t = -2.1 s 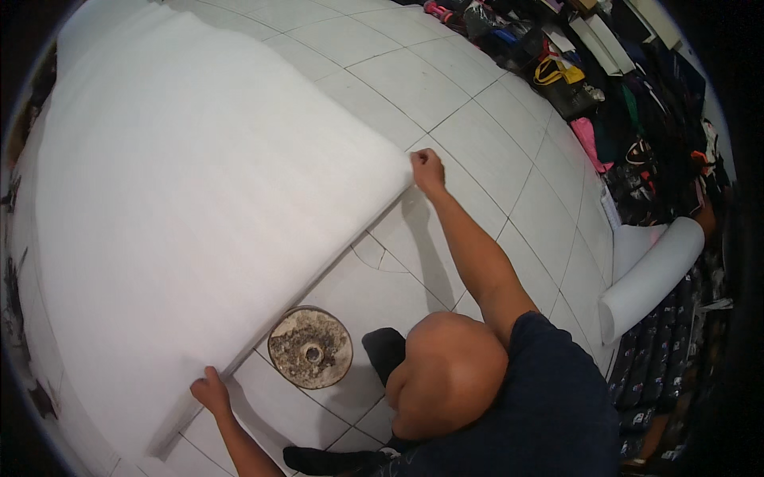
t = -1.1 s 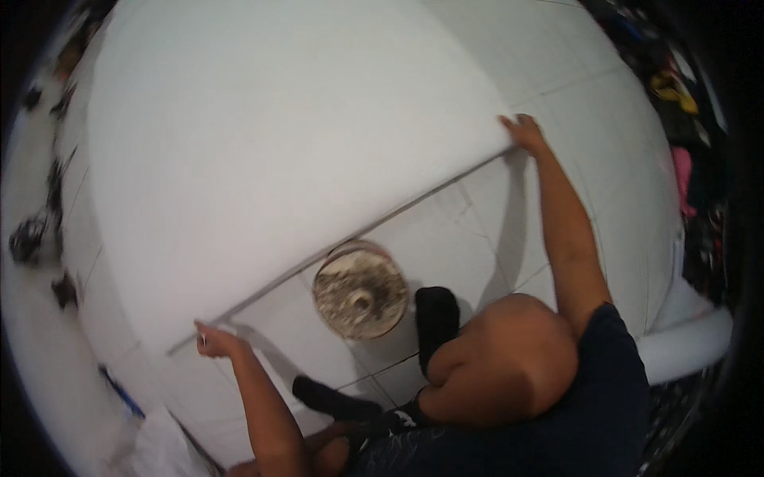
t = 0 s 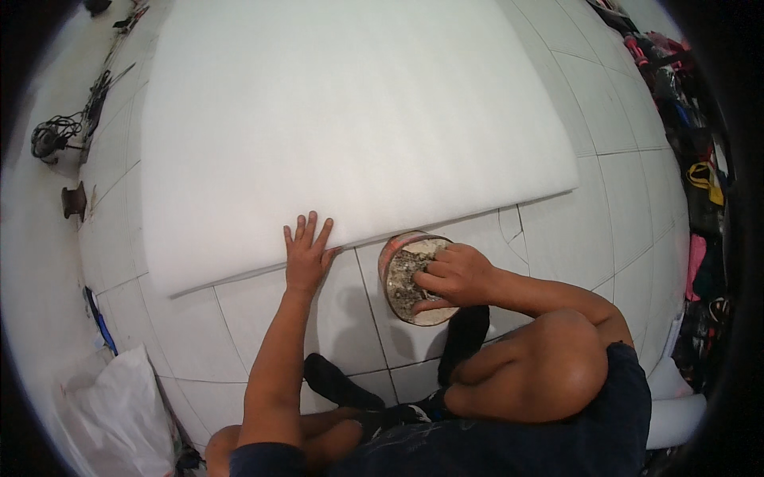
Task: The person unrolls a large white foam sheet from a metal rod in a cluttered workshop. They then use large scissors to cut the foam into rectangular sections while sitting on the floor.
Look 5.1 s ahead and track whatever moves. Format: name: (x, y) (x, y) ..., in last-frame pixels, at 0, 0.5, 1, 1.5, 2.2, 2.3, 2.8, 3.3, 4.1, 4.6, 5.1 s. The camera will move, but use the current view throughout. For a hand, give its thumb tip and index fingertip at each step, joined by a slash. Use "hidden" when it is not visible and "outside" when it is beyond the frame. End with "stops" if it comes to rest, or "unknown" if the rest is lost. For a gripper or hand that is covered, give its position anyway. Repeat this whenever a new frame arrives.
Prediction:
large white foam sheet: (346, 101) (325, 108) (307, 78) (259, 39) stops
red tin can with crusty lid: (418, 277) (439, 274) (401, 163) (400, 170) stops
left hand: (337, 250)/(329, 220) (343, 248)/(331, 218) (343, 251)/(330, 218) (329, 446)/(310, 409) (614, 438)/(516, 434) (620, 378)/(540, 382) unknown
right hand: (419, 302)/(433, 282) (459, 267)/(474, 259) (390, 158)/(411, 149) (596, 366)/(604, 324) (709, 291)/(701, 296) (727, 231)/(719, 237) (710, 196)/(711, 205) (664, 47)/(667, 55) unknown

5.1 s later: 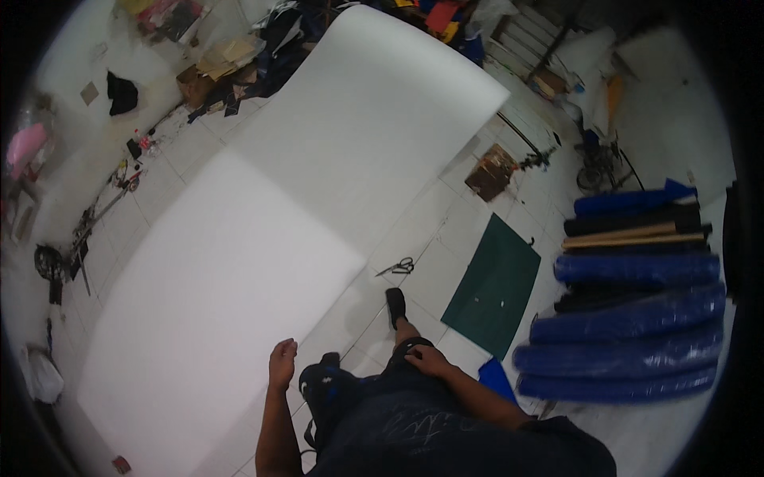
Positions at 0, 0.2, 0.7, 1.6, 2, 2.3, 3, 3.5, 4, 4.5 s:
large white foam sheet: (245, 262) (245, 262) (245, 262) (315, 249) (314, 246) (315, 247) (297, 264) (271, 287) stops
left hand: (294, 344)/(294, 343) (332, 339)/(331, 342) (325, 319)/(328, 329) (308, 311)/(312, 314) (310, 308)/(311, 308) (311, 309)/(310, 304) (313, 307)/(318, 313) stops
right hand: (407, 358)/(411, 353) (419, 296)/(422, 295) (422, 207)/(428, 209) (408, 191)/(413, 192) (398, 225)/(406, 222) (367, 255)/(370, 262) (368, 257)/(368, 255) (367, 258)/(366, 253) (371, 246)/(375, 250) (367, 263)/(368, 254)

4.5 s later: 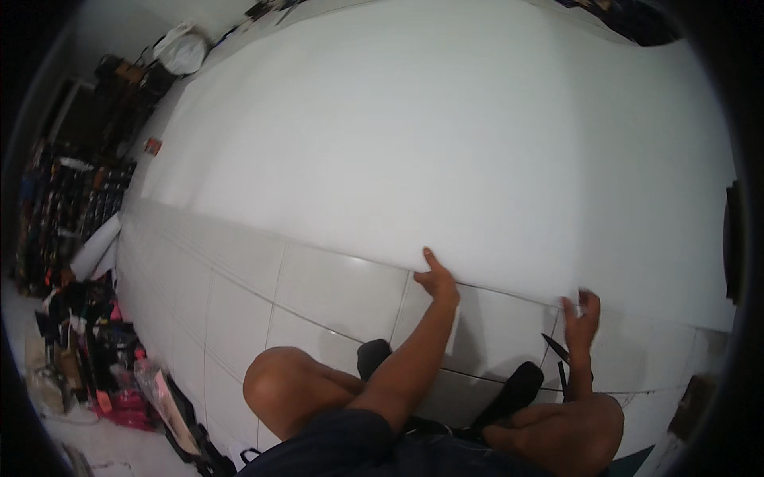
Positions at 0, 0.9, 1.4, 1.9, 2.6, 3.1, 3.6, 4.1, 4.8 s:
large white foam sheet: (424, 143) (535, 170) (551, 167) (545, 177) (545, 173) (547, 168) (541, 157) (542, 154) (539, 137)
large black scissors: (557, 348) (557, 360) (557, 361) (548, 364) (546, 326) (548, 324) (555, 300) (563, 264) (568, 219)
left hand: (426, 248)/(423, 266) (514, 298)/(524, 260) (527, 302)/(543, 274) (541, 304)/(556, 279) (546, 304)/(554, 277) (542, 304)/(552, 282) stops
right hand: (564, 303)/(580, 294) (565, 373)/(579, 362) (569, 393)/(578, 377) (544, 395)/(538, 395) (542, 353)/(541, 362) (542, 349)/(541, 363) (554, 318)/(549, 335) (564, 281)/(562, 302) (572, 229)/(566, 257)

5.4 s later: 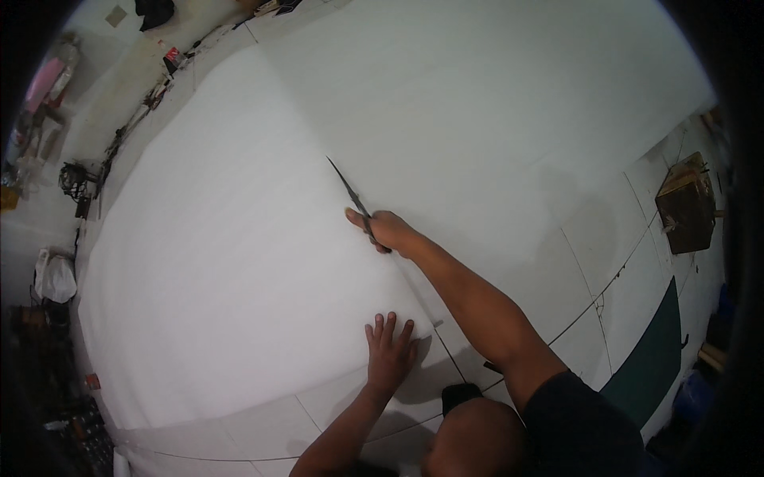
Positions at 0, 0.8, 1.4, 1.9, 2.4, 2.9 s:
large white foam sheet: (275, 215) (276, 196) (272, 158) (276, 148) (265, 123) (260, 116)
large black scissors: (358, 202) (336, 167) (330, 155) (330, 163) (305, 118) (292, 102)
left hand: (413, 344)/(409, 323) (367, 275)/(345, 257) (333, 208)/(306, 195) (338, 224)/(310, 211) (281, 148)/(260, 142) (275, 127)/(258, 122)
right hand: (348, 216)/(372, 240) (329, 178)/(354, 197) (326, 170)/(344, 187) (325, 179)/(344, 191) (297, 132)/(319, 145) (284, 112)/(303, 122)

